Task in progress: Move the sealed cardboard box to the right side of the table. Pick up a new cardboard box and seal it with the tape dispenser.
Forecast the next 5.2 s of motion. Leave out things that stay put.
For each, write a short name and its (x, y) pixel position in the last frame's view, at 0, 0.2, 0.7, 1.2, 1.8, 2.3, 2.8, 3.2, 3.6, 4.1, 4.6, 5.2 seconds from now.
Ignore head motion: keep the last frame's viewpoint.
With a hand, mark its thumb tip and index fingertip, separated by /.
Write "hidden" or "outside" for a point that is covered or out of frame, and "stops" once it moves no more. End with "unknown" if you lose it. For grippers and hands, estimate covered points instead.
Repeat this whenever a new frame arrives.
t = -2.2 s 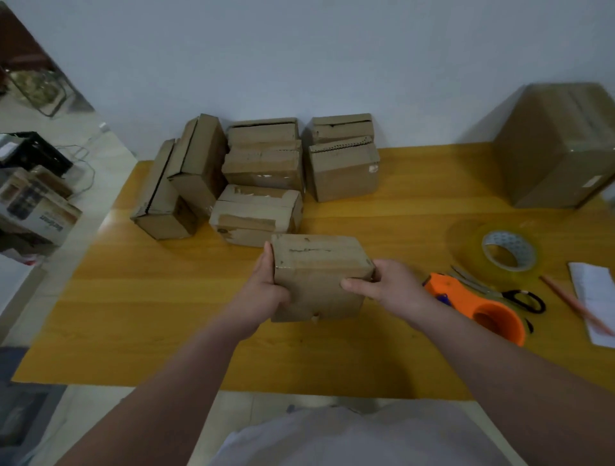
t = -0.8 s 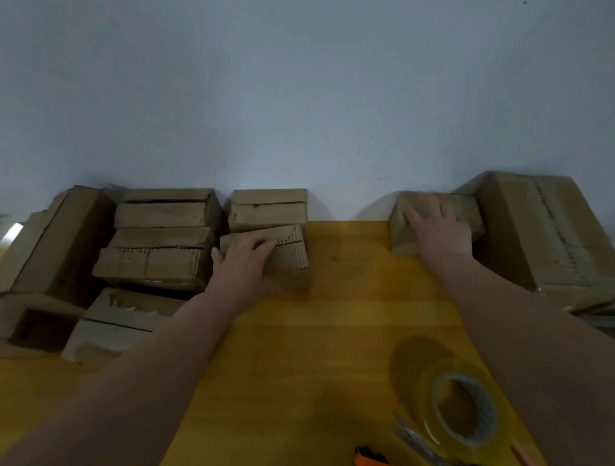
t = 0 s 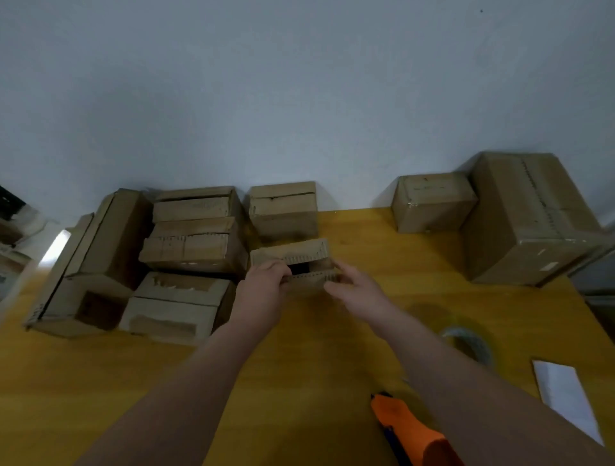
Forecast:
small cardboard box with perforated flaps: (293, 270) (303, 333) (300, 404) (300, 412) (297, 440) (274, 465) (274, 465) (274, 465) (274, 465) (276, 465) (277, 459) (292, 453)
orange and blue tape dispenser: (415, 435) (415, 435) (415, 435) (419, 431) (308, 377) (308, 381) (312, 402) (308, 399) (302, 400) (299, 399) (298, 405) (365, 414)
left hand: (284, 277)/(291, 275) (283, 314)/(290, 329) (289, 397)/(290, 355) (311, 422)/(293, 352) (304, 438)/(295, 362) (240, 353)/(261, 365) (237, 371)/(238, 382) (228, 375)/(234, 390) (246, 377)/(251, 392) (269, 436)/(256, 363) (285, 435)/(276, 361) (289, 425)/(289, 352)
right hand: (323, 279)/(331, 255) (335, 315)/(341, 291) (364, 424)/(370, 415) (403, 454)/(409, 424) (298, 429)/(310, 350) (311, 436)/(308, 338) (317, 448)/(295, 377) (303, 436)/(284, 365) (290, 433)/(276, 365) (288, 433)/(274, 367) (293, 439)/(282, 378) (370, 458)/(352, 396)

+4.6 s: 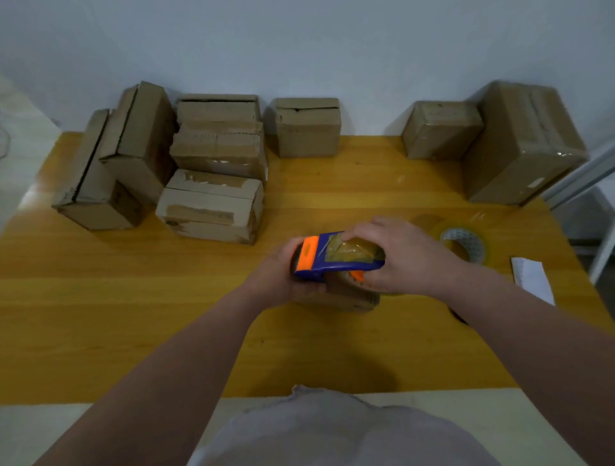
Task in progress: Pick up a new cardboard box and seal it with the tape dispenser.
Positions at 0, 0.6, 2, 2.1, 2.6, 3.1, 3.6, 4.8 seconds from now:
small cardboard box with perforated flaps: (333, 287) (350, 281) (408, 273) (413, 272) (399, 275) (400, 283) (377, 284) (339, 279)
orange and blue tape dispenser: (343, 259) (402, 271) (466, 281) (451, 281) (445, 275) (446, 298) (442, 285) (444, 302)
left hand: (325, 291)/(312, 241) (327, 285)/(325, 233) (406, 312)/(372, 239) (411, 313)/(375, 239) (404, 319)/(375, 241) (417, 316)/(375, 241) (401, 285)/(375, 240) (292, 251)/(281, 245)
right hand: (347, 273)/(335, 233) (405, 289)/(390, 250) (465, 300)/(448, 265) (446, 294)/(431, 266) (437, 271)/(415, 252) (439, 295)/(427, 268) (431, 287)/(416, 265) (378, 270)/(385, 242)

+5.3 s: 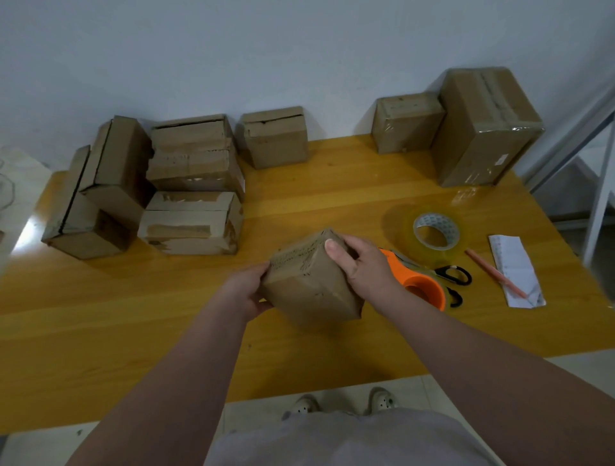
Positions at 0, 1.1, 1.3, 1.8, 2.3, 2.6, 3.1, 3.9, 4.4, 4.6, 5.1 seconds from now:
small cardboard box with perforated flaps: (311, 279) (314, 298) (322, 304) (335, 292) (335, 292) (335, 292) (335, 292) (327, 279) (337, 265) stops
orange and blue tape dispenser: (411, 283) (406, 281) (399, 277) (395, 238) (382, 262) (410, 289) (408, 309) (390, 307) (384, 295) (413, 297) (379, 297)
left hand: (272, 263)/(273, 271) (333, 281)/(306, 245) (340, 304)/(307, 261) (303, 222)/(315, 236) (302, 264)/(301, 262) (259, 298)/(262, 306) (268, 310)/(270, 327) (272, 288)/(269, 274) (321, 307)/(310, 268) (323, 305)/(311, 269) (324, 301)/(316, 269)
right hand: (324, 240)/(322, 236) (391, 306)/(404, 290) (394, 281)/(404, 273) (384, 266)/(393, 216) (378, 289)/(375, 232) (409, 317)/(391, 262) (419, 335)/(392, 286) (391, 333)/(377, 284) (382, 323)/(366, 272) (408, 326)/(394, 277) (360, 300)/(348, 272)

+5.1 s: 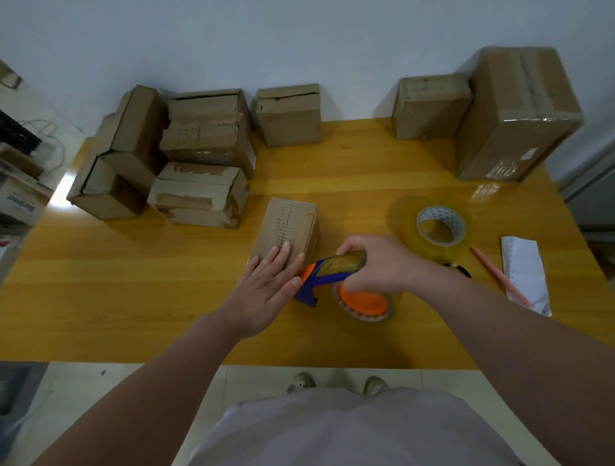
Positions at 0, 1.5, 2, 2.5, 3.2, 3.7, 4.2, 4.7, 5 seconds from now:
small cardboard box with perforated flaps: (285, 242) (284, 289) (273, 291) (300, 280) (299, 276) (298, 279) (303, 279) (301, 271) (299, 276)
orange and blue tape dispenser: (346, 282) (390, 293) stops
left hand: (299, 281)/(304, 250) (299, 245)/(296, 234) (313, 234)/(293, 209) (299, 257)/(294, 242) (301, 257)/(296, 233) (307, 263)/(303, 227) (320, 303)/(317, 247) (318, 317)/(312, 257) (316, 320)/(308, 267)
right hand: (341, 285)/(334, 257) (331, 292)/(332, 212) (295, 332)/(306, 227) (326, 265)/(323, 244) (326, 243)/(335, 272) (318, 226)/(316, 244) (324, 224)/(317, 237) (315, 301)/(318, 225) (328, 322)/(312, 238)

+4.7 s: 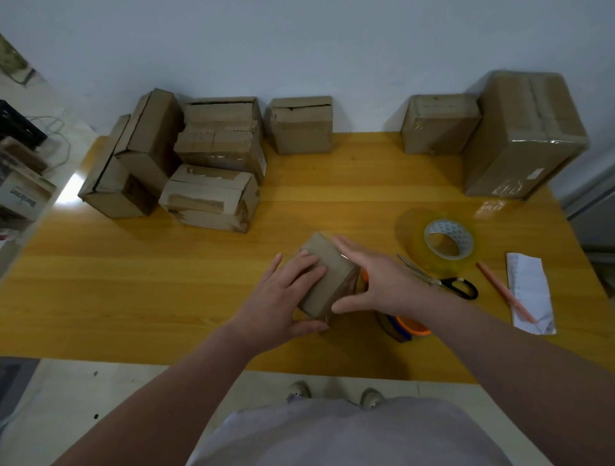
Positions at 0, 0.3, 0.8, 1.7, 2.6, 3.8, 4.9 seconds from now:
small cardboard box with perforated flaps: (326, 277) (323, 281) (320, 284) (325, 279) (314, 270) (330, 259) (337, 245)
orange and blue tape dispenser: (399, 313) (399, 313) (399, 313) (399, 313) (399, 313) (399, 313) (419, 254)
left hand: (328, 324)/(324, 265) (327, 328)/(320, 274) (326, 322)/(317, 277) (325, 322)/(317, 277) (277, 278)/(284, 225) (307, 281)/(302, 241) (318, 262)/(319, 239)
right hand: (327, 308)/(331, 233) (338, 330)/(325, 246) (320, 322)/(312, 230) (338, 312)/(329, 225) (336, 296)/(347, 232) (351, 284)/(354, 266) (415, 246)/(417, 223)

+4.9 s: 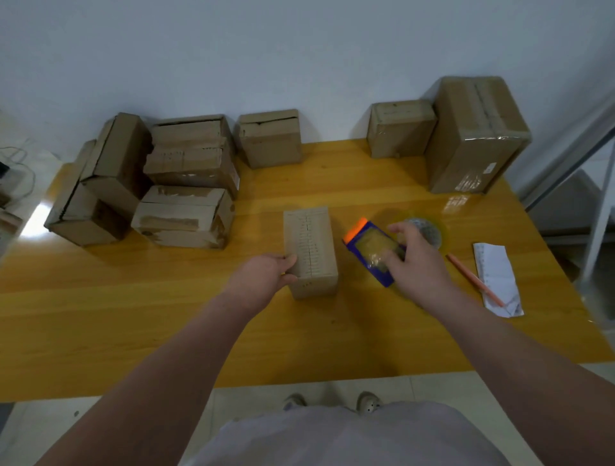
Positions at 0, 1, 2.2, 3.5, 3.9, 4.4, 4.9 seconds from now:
small cardboard box with perforated flaps: (310, 251) (309, 256) (309, 256) (309, 248) (290, 243) (291, 244) (296, 246)
orange and blue tape dispenser: (378, 251) (346, 227) (383, 254) (379, 264) (348, 270) (349, 271) (369, 270)
left hand: (295, 269)/(295, 247) (280, 214)/(300, 235) (270, 272)/(271, 282) (292, 276)/(307, 276) (294, 281)/(278, 249) (321, 297)/(311, 254) (321, 300)/(312, 255)
right hand: (384, 245)/(385, 223) (359, 215)/(363, 197) (390, 278)/(367, 227) (384, 288)/(366, 237) (356, 292)/(342, 241) (355, 292)/(343, 239) (380, 299)/(359, 241)

